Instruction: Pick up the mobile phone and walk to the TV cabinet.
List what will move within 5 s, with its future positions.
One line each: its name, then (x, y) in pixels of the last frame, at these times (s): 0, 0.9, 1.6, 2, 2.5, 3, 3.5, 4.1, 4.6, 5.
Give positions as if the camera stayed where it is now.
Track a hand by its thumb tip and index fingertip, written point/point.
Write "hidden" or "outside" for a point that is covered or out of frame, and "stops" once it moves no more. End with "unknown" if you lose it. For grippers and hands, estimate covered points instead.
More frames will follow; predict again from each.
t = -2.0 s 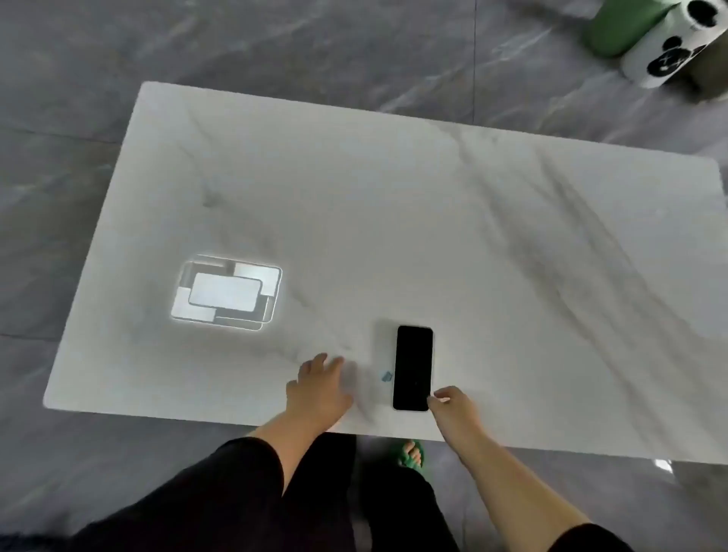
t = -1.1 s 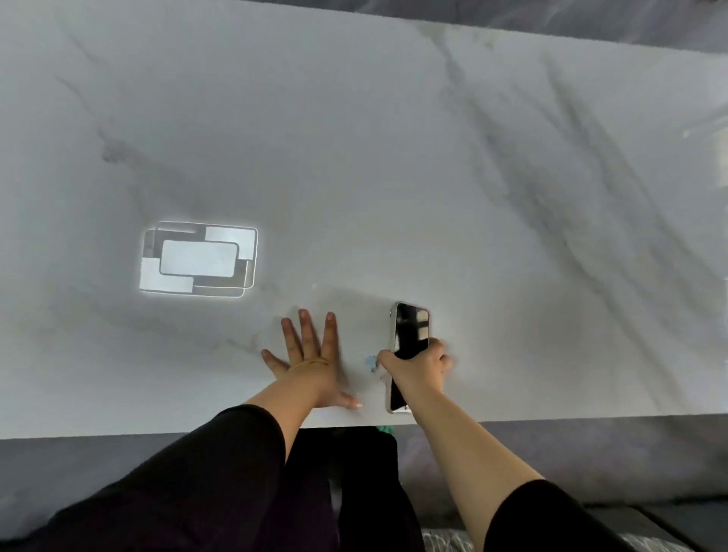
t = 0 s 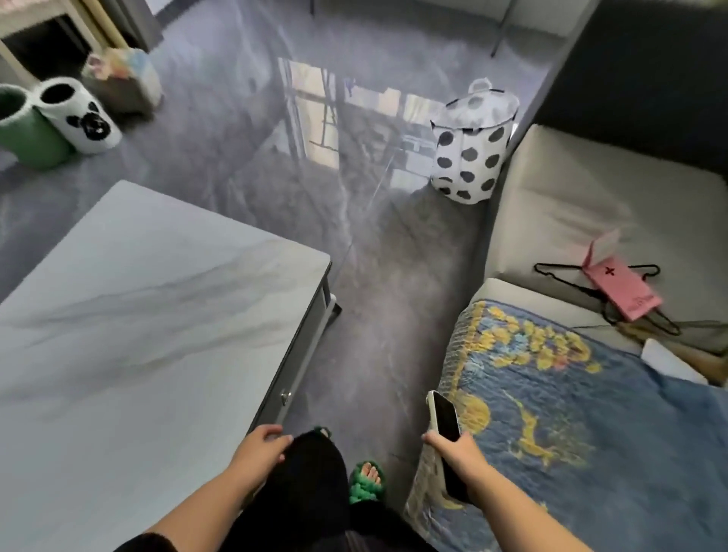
black-screen smartphone in a light case: (450, 444) (465, 147) (283, 60) (216, 22) (56, 2) outside outside outside outside outside
left hand: (289, 443)/(282, 435) (347, 170)/(345, 178) (250, 149)/(254, 152) (158, 96)/(163, 101) (70, 104)/(81, 105) outside outside outside outside outside
right hand: (423, 441)/(440, 443) (448, 168)/(463, 181) (286, 95)/(295, 98) (231, 64)/(242, 60) (87, 50)/(96, 43) outside outside outside outside outside

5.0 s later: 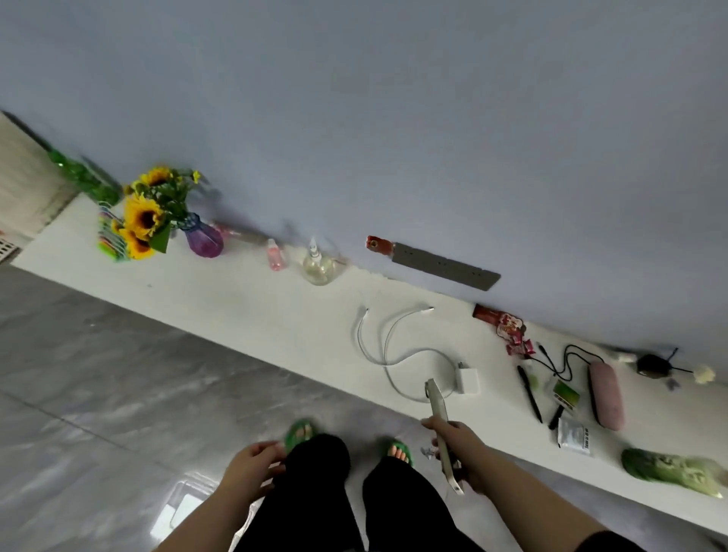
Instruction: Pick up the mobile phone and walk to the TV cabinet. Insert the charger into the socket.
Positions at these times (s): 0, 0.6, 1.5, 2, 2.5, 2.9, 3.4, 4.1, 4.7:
black-screen smartphone in a light case: (444, 437) (344, 339) (353, 325) stops
white charger plug: (468, 380) (468, 380) (468, 380) (468, 380) (468, 380) (464, 379) (413, 287) (404, 268) (404, 265)
left hand: (282, 448)/(284, 451) (298, 307)/(291, 313) (328, 321)/(302, 292) (329, 321)/(302, 290) (373, 346)/(338, 323) (369, 334)/(324, 318) (372, 327)/(322, 311) (363, 320)/(323, 313) (334, 311)/(285, 311)
right hand: (420, 421)/(427, 437) (326, 327)/(329, 335) (337, 316)/(368, 320) (335, 314)/(372, 316) (439, 385)/(459, 374) (453, 380)/(473, 382) (409, 287)/(407, 290) (404, 266)/(403, 267) (405, 261)/(402, 266)

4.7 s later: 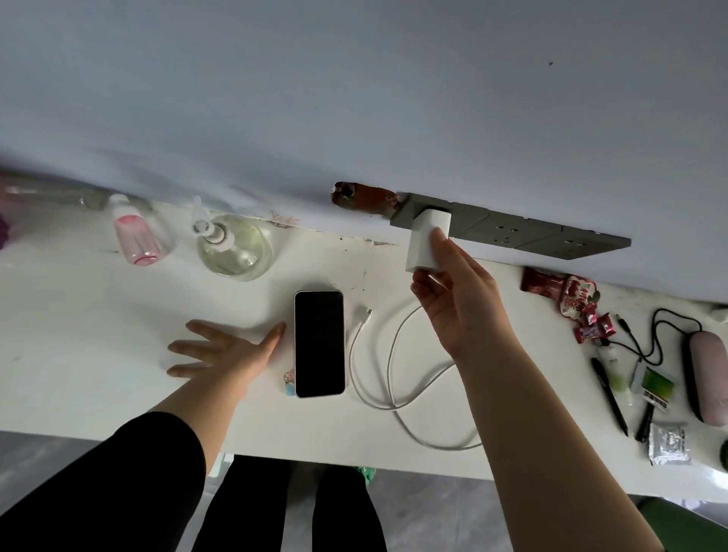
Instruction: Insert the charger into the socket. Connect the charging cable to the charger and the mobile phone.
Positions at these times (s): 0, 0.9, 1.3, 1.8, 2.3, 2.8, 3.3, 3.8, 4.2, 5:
white charging cable: (409, 399) (409, 399) (408, 396) (404, 400) (401, 417) (403, 405) (400, 402) (395, 397) (390, 392) (385, 391)
right hand: (432, 234)/(422, 241) (380, 321)/(383, 331) (396, 324)/(407, 328) (389, 325)/(390, 340) (405, 319)/(385, 319) (423, 288)/(395, 299) (422, 289)/(394, 298) (416, 288)/(393, 294) (415, 286)/(391, 288) (414, 323)/(410, 320)

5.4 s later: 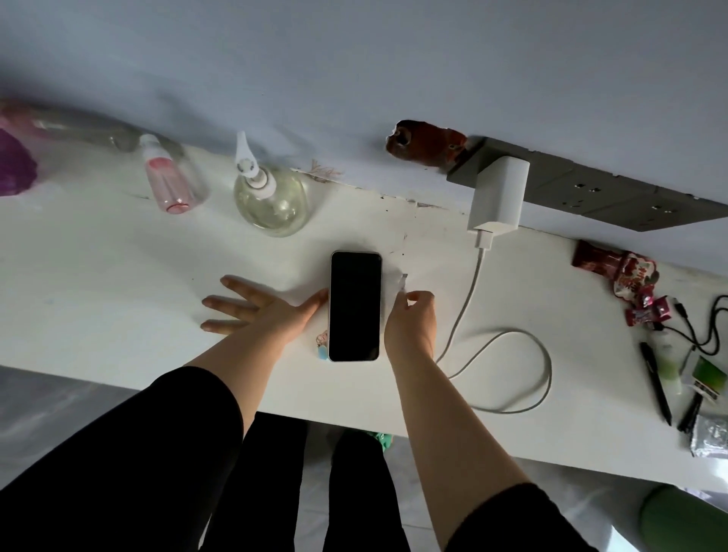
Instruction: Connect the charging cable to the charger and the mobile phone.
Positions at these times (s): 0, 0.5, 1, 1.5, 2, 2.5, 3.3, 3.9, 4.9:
black-screen smartphone in a light case: (355, 306) (355, 306) (354, 339) (349, 456) outside outside outside (347, 413) (288, 323)
white charging cable: (466, 365) (481, 382) (500, 388) outside hidden hidden outside (528, 340) (455, 324)
left hand: (332, 283)/(221, 280) (316, 311)/(374, 265) (330, 336)/(375, 309) outside/(370, 392) outside/(406, 453) outside/(407, 462) outside/(425, 437) (151, 325)/(247, 353) (230, 271)/(251, 280)
right hand: (406, 293)/(405, 298) (404, 342)/(388, 347) (414, 373)/(406, 389) outside unknown

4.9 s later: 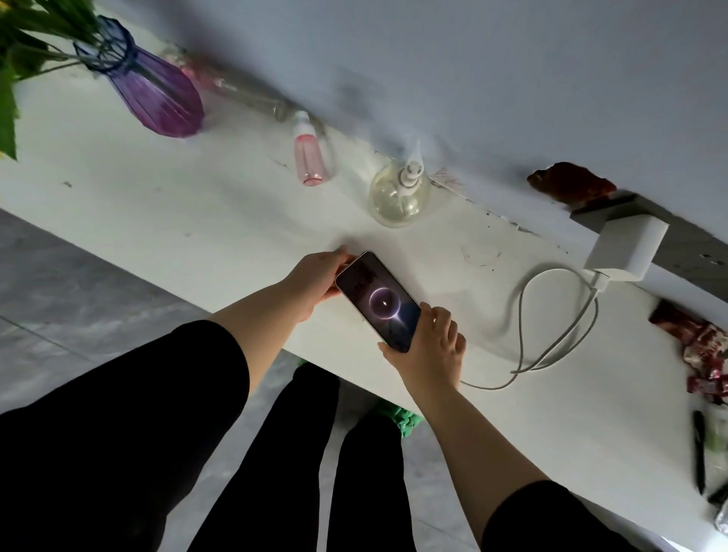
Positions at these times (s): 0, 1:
left hand: (347, 248)/(362, 260) (350, 256)/(348, 265)

